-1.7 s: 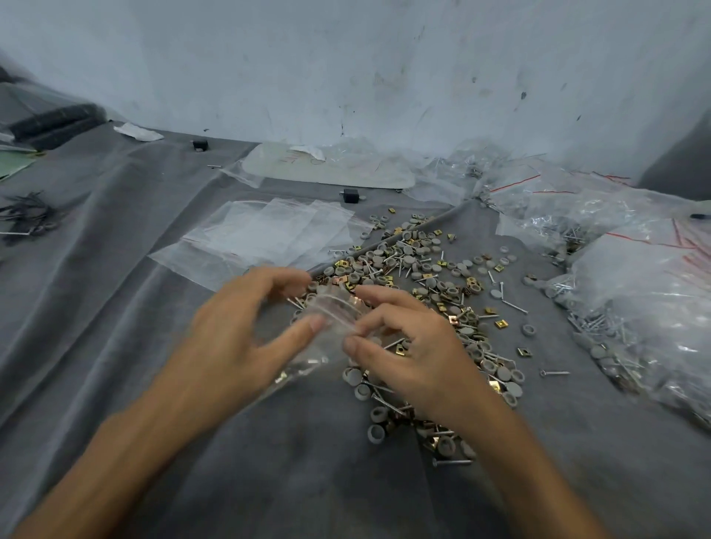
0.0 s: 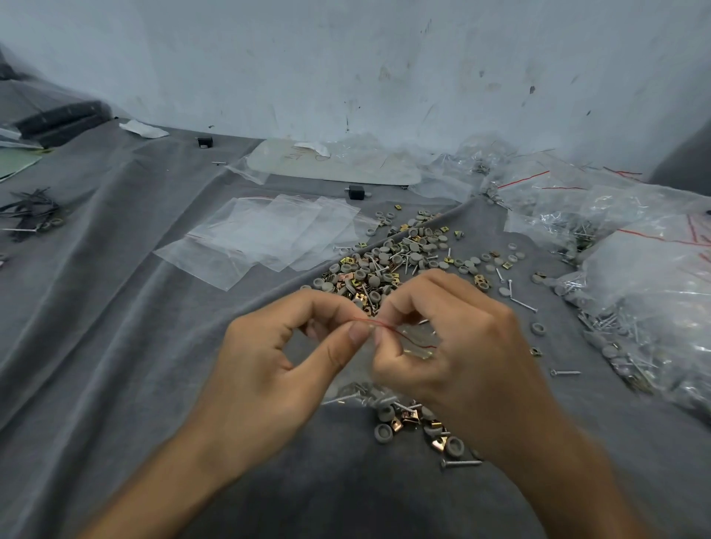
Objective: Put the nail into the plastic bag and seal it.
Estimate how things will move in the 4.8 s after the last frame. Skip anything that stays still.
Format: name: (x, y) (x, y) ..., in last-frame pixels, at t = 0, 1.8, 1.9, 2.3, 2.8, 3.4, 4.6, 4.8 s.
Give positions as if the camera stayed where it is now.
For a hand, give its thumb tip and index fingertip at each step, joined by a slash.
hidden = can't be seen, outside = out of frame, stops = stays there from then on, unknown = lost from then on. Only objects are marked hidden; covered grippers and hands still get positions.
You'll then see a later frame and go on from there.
clear zip bag with red seal: (367, 370) (681, 286) (681, 286) hidden hidden hidden hidden hidden
clear zip bag with red seal: hidden hidden hidden hidden (275, 226) (332, 214) (349, 299) (355, 317)

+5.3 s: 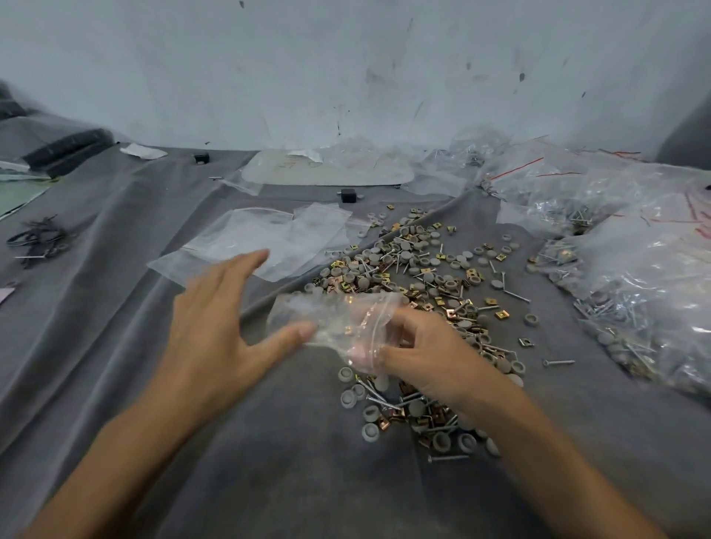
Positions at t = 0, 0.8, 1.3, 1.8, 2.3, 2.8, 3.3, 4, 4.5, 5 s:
clear zip bag with red seal: (333, 325) (328, 332) (321, 372) (312, 372) (314, 367) (312, 368) (311, 369) (311, 369) (309, 366) (321, 366)
few silver nails: hidden hidden hidden hidden hidden hidden hidden (418, 320) (428, 288) (343, 344)
left hand: (318, 326)/(278, 250) (293, 338)/(299, 313) (332, 443)/(327, 289) (346, 427)/(359, 339) (342, 416)/(354, 328) (346, 408)/(353, 339) (345, 405)/(357, 335) (341, 402)/(351, 338) (340, 401)/(345, 325) (362, 401)/(351, 318)
right hand: (346, 353)/(338, 320) (385, 297)/(359, 349) (363, 306)/(344, 373) (337, 343)/(319, 376) (436, 325)/(413, 318) (414, 328)/(426, 322) (413, 318)/(418, 314) (415, 321)/(419, 313) (426, 295)/(426, 301) (349, 353)/(344, 354)

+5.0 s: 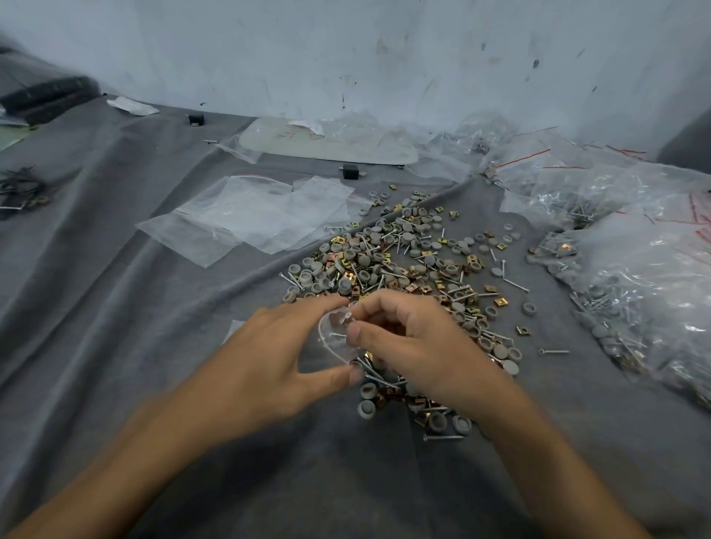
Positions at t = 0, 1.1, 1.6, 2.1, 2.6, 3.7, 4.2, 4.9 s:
few silver nails: hidden hidden hidden (402, 317) (409, 300) (352, 314) hidden hidden
left hand: (364, 376)/(354, 293) (359, 366)/(345, 291) (352, 362)/(341, 287) (350, 359)/(340, 286) (354, 364)/(343, 291) (364, 369)/(356, 297) (351, 358)/(341, 287) (348, 360)/(342, 288)
right hand: (351, 328)/(346, 329) (411, 287)/(398, 282) (413, 296)/(413, 297) (403, 311)/(414, 319) (403, 309)/(411, 316) (360, 320)/(354, 316) (366, 351)/(382, 350) (385, 323)/(386, 331)

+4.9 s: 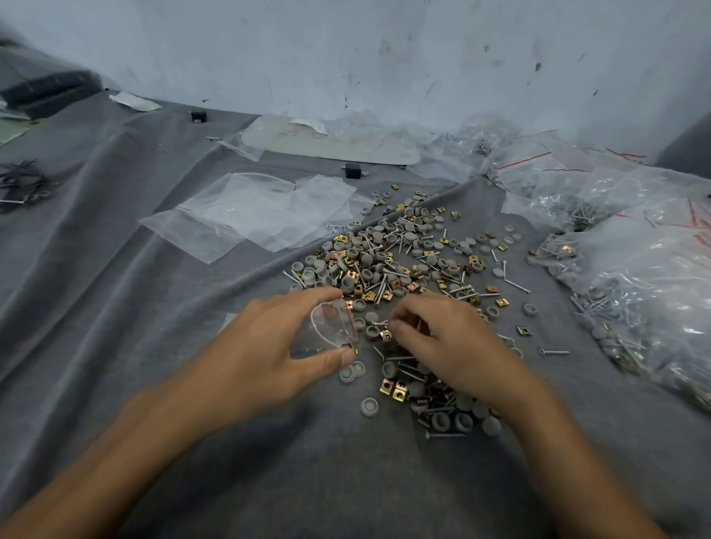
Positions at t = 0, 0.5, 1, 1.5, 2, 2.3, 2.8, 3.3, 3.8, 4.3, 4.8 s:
clear zip bag with red seal: (321, 329) (317, 323) (308, 313) (319, 326) (325, 336) (326, 342) (326, 342) (298, 296) (309, 304) (324, 323) (324, 322)
few grey plastic caps: hidden hidden hidden (367, 354) (374, 321) (347, 330) (348, 325) hidden hidden hidden hidden
left hand: (353, 357)/(347, 286) (355, 351)/(342, 282) (341, 337)/(333, 268) (350, 353)/(344, 283) (356, 363)/(350, 291) (361, 372)/(365, 309) (363, 375)/(365, 298) (338, 327)/(330, 253) (344, 329)/(334, 263) (356, 353)/(354, 273) (359, 351)/(349, 274)
right hand: (388, 321)/(389, 329) (373, 310)/(362, 303) (345, 356)/(334, 341) (359, 359)/(358, 346) (374, 328)/(373, 320) (349, 337)/(347, 323) (359, 321)/(351, 315) (363, 372)/(355, 345) (361, 376)/(365, 366) (377, 341)/(374, 347) (375, 362)/(372, 361)

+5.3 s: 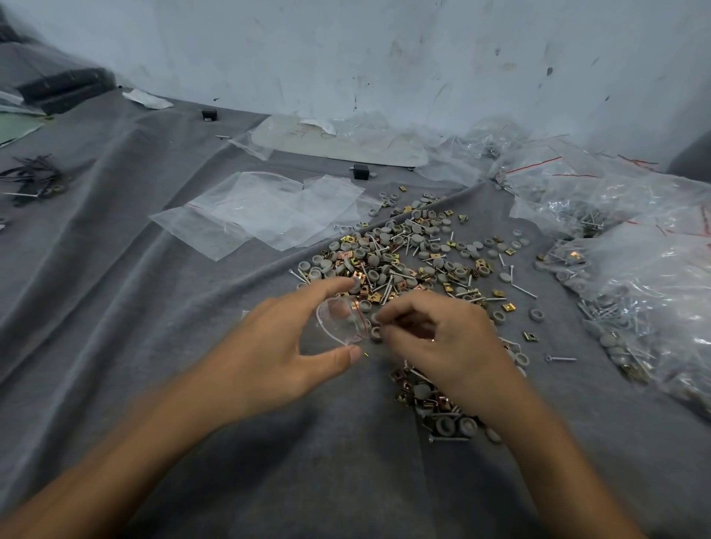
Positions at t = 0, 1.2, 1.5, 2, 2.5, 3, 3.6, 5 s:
clear zip bag with red seal: (332, 325) (332, 326) (332, 326) (285, 298) (213, 254) (260, 303) (269, 313) (339, 322)
left hand: (366, 353)/(359, 273) (363, 351)/(360, 273) (365, 351)/(359, 272) (336, 294)/(329, 242) (208, 185)/(235, 192) (292, 264)/(295, 228) (318, 275)/(311, 237) (370, 354)/(363, 276)
right hand: (382, 330)/(376, 321) (375, 335)/(369, 317) (384, 319)/(380, 316) (389, 299)/(374, 286) (426, 295)/(414, 288) (399, 344)/(397, 329) (439, 299)/(441, 283) (428, 268)/(424, 268)

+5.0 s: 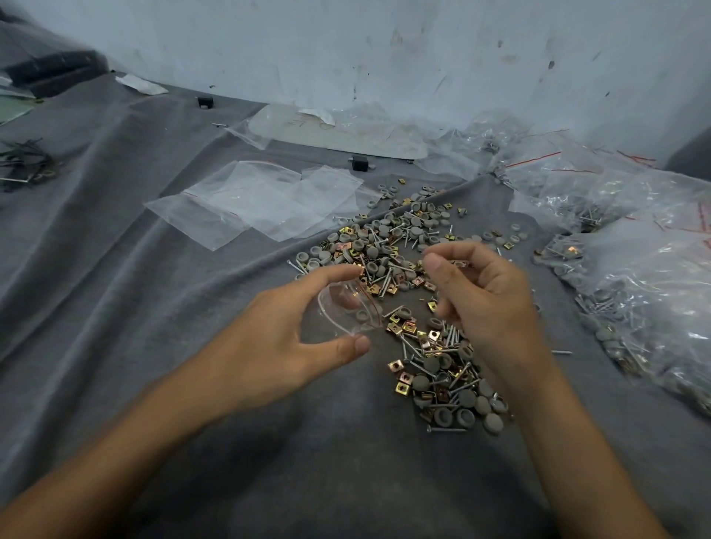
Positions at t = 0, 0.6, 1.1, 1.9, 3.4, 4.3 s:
few brass square clips: hidden (403, 320) (406, 288) (396, 282) hidden hidden
right hand: (429, 259)/(425, 260) (402, 319)/(401, 312) (405, 298)/(408, 288) (393, 289)/(392, 276) (404, 289)/(402, 288) (424, 299)/(413, 291)

